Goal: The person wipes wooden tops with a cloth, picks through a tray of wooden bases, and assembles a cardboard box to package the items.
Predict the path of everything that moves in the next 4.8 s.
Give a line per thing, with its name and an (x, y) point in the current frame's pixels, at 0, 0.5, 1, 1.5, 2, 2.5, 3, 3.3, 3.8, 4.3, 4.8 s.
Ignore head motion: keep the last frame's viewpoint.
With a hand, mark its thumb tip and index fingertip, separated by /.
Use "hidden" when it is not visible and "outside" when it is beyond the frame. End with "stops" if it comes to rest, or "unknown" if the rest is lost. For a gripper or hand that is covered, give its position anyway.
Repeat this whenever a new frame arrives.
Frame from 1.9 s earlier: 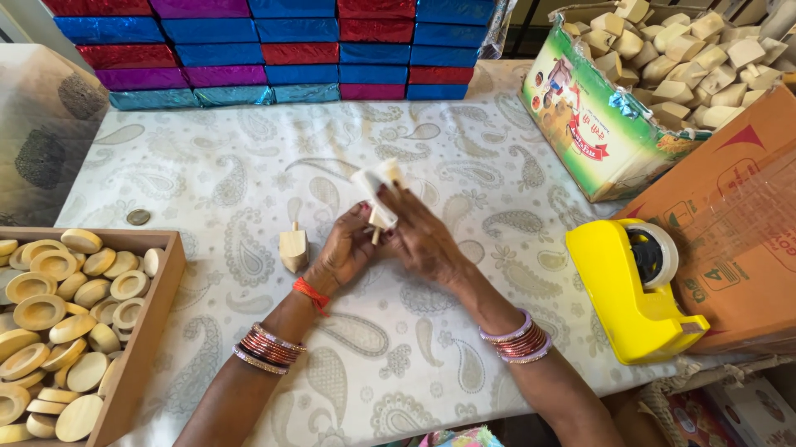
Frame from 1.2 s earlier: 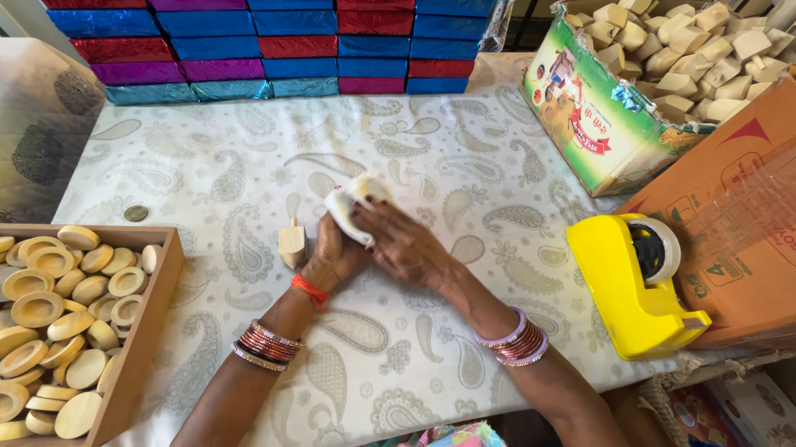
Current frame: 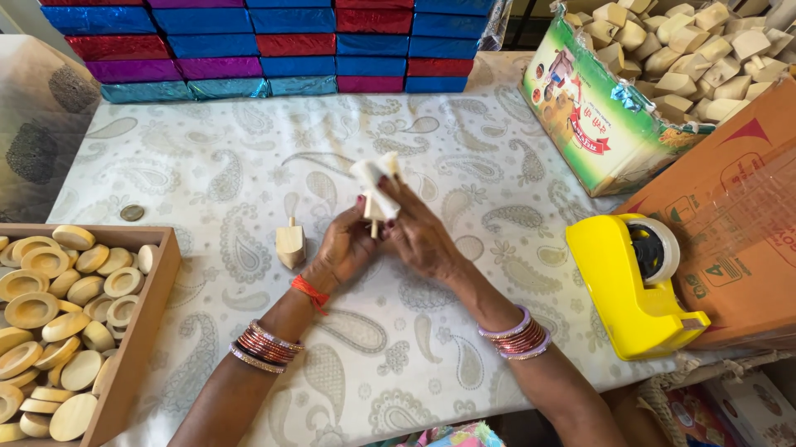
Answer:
white cloth: (376, 181) (369, 187) (364, 192) (360, 196) (359, 195) (357, 195) (357, 195) (392, 173) stops
wooden spinning top: (374, 210) (372, 218) hidden hidden hidden hidden hidden (387, 213) (386, 214) (385, 212) (391, 217)
left hand: (359, 201)/(377, 200) (357, 202)/(373, 199) (362, 205)/(373, 199) (354, 201)/(370, 196) (351, 199)/(368, 197) (351, 201)/(361, 190) (352, 200)/(363, 193) (373, 206)/(384, 202) (370, 207)/(383, 205) (368, 202)/(383, 191) (378, 205)/(399, 202)
right hand: (389, 219)/(377, 190) (381, 227)/(362, 198) (379, 231)/(366, 198) (378, 232)/(360, 204) (379, 232)/(358, 202) (374, 231)/(360, 200) (372, 236)/(360, 202) (400, 208)/(395, 173) (403, 208)/(397, 174) (400, 211)/(391, 180) (405, 207)/(399, 173)

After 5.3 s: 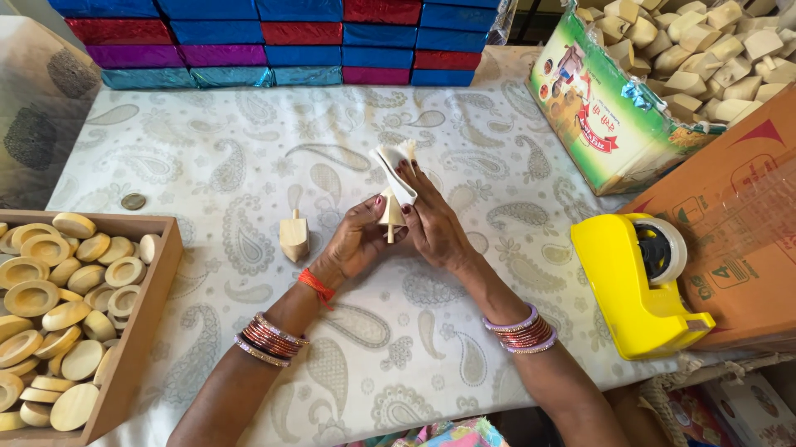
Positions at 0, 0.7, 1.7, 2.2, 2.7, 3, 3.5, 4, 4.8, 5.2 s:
white cloth: (394, 168) (364, 190) (358, 196) (357, 202) (358, 202) (386, 181) (388, 185) (378, 184) (380, 184) (362, 191)
left hand: (379, 200)/(396, 198) (360, 197)/(369, 190) (349, 195)/(366, 190) (350, 193)/(371, 193) (351, 196)/(369, 194) (367, 199)/(384, 194) (374, 197)/(388, 192) (364, 191)/(390, 197) (369, 197)/(389, 198) (354, 194)/(375, 191)
right hand: (405, 205)/(400, 169) (378, 232)/(368, 198) (374, 236)/(361, 205) (374, 241)/(359, 210) (374, 242)/(357, 211) (399, 212)/(391, 184) (402, 209)/(392, 180) (394, 215)/(384, 186) (396, 218)/(385, 187) (378, 229)/(365, 199)

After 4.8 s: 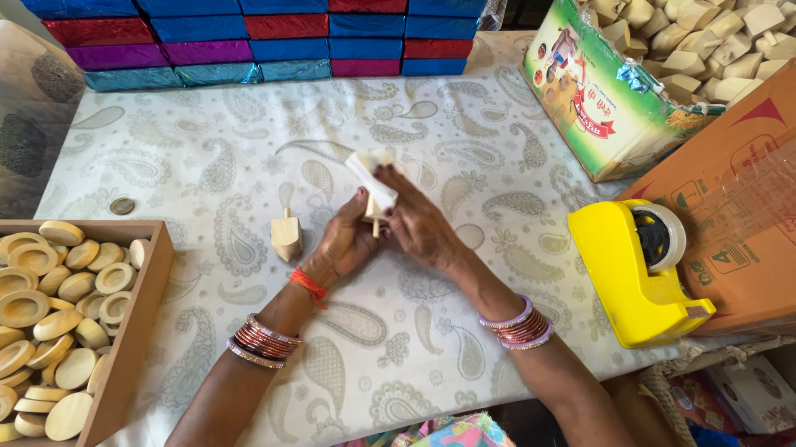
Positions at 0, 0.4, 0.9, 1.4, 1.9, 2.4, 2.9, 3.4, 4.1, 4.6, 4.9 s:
white cloth: (371, 178) (353, 186) (350, 188) (351, 187) (347, 191) (351, 186) (368, 171) (395, 176) (371, 171) (445, 169) (435, 170)
wooden spinning top: (374, 206) hidden hidden hidden hidden hidden (365, 199) (381, 199) (357, 184) (377, 203) (367, 221)
left hand: (361, 191)/(382, 192) (346, 189)/(367, 185) (343, 191)/(362, 185) (348, 191)/(366, 185) (351, 192)/(367, 190) (354, 195)/(364, 191) (371, 199)/(362, 180) (388, 216)/(369, 178) (366, 196)/(360, 178) (376, 196)/(363, 179) (331, 215)/(329, 198)
right hand: (388, 212)/(376, 181) (370, 223)/(356, 193) (366, 231)/(352, 196) (371, 231)/(354, 195) (367, 229)/(349, 203) (375, 227)/(358, 194) (388, 207)/(378, 177) (407, 193)/(398, 204) (383, 209)/(378, 183) (471, 163)/(458, 166) (466, 157)/(451, 153)

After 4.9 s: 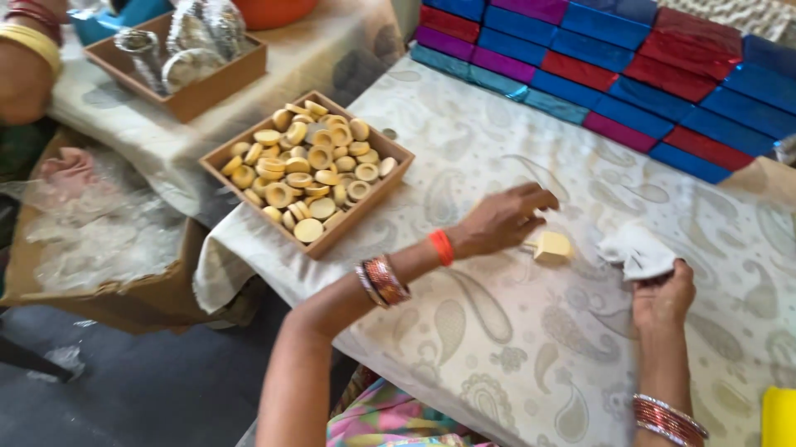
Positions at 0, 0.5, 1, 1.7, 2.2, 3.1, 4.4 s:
white cloth: (636, 251) (639, 253) (637, 250) (638, 250) (636, 249) (634, 255) (644, 216)
round wooden base: hidden hidden hidden hidden hidden (484, 223) (618, 217)
round wooden base: hidden hidden hidden hidden hidden (474, 221) (619, 292)
left hand: (542, 221)/(552, 207) (317, 152)/(326, 145) (322, 178)/(329, 171) (373, 173)/(391, 155) (372, 176)/(405, 149) (470, 237)/(495, 215) (612, 224)/(624, 207)
right hand: (681, 259)/(665, 246) (682, 259)/(666, 245) (680, 257)/(665, 243) (680, 255)/(665, 242) (678, 255)/(661, 243) (682, 267)/(666, 257) (636, 237)/(621, 220)

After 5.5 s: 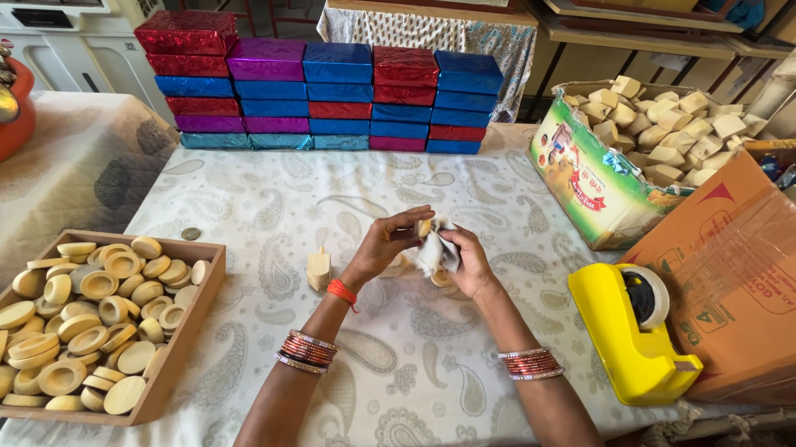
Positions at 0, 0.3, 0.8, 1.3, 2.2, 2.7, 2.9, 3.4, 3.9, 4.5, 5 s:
white cloth: (437, 250) (423, 240) (432, 250) (422, 249) (434, 259) (432, 229) (423, 227) (428, 228) (431, 240) (423, 240) (427, 234)
round wooden base: (425, 227) (410, 229) (418, 227) (415, 222) (410, 231) (402, 224) (410, 234) (424, 242) (438, 252) stops
left hand: (421, 240)/(432, 212) (408, 217)/(412, 230) (414, 239)/(424, 213) (410, 224)/(416, 221) (409, 242)/(416, 218) (408, 227)/(404, 221) (412, 237)/(404, 231) (418, 246)/(418, 232) (433, 261)/(433, 247) (431, 261)/(433, 243) (437, 259)/(438, 244)
right hand: (445, 232)/(436, 229) (433, 246)/(421, 227) (441, 233)/(433, 231) (430, 244)/(420, 231) (438, 245)/(433, 249) (444, 246)/(432, 230) (434, 242)/(432, 222) (426, 249)/(430, 216) (446, 234)/(425, 230) (440, 235)/(422, 234) (446, 230)/(427, 228)

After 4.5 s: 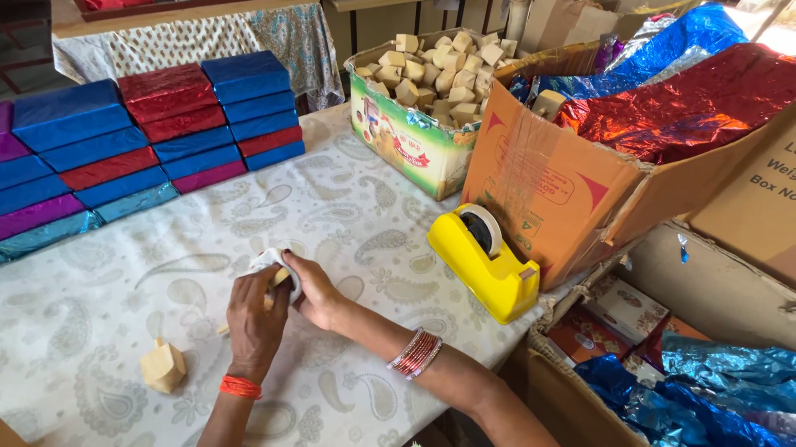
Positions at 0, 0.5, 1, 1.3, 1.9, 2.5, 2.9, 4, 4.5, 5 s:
white cloth: (274, 264) (276, 257) (278, 247) (276, 249) (287, 236) (262, 260) (287, 251) (263, 266) (274, 257) (278, 245)
left hand: (284, 285)/(277, 267) (289, 280)/(282, 266) (293, 279)/(281, 273) (290, 280)/(281, 266) (283, 265)/(282, 252) (272, 262)/(269, 241) (284, 261)/(276, 241) (261, 260)/(266, 249) (274, 257)/(282, 250) (278, 247)/(290, 245)
right hand: (287, 252)/(271, 258) (292, 245)/(273, 250) (295, 249)/(286, 257) (290, 246)/(277, 238) (292, 241)/(287, 211) (269, 268)/(261, 235) (298, 254)/(282, 245) (275, 269)/(262, 245) (283, 262)/(271, 236) (283, 256)/(274, 228)

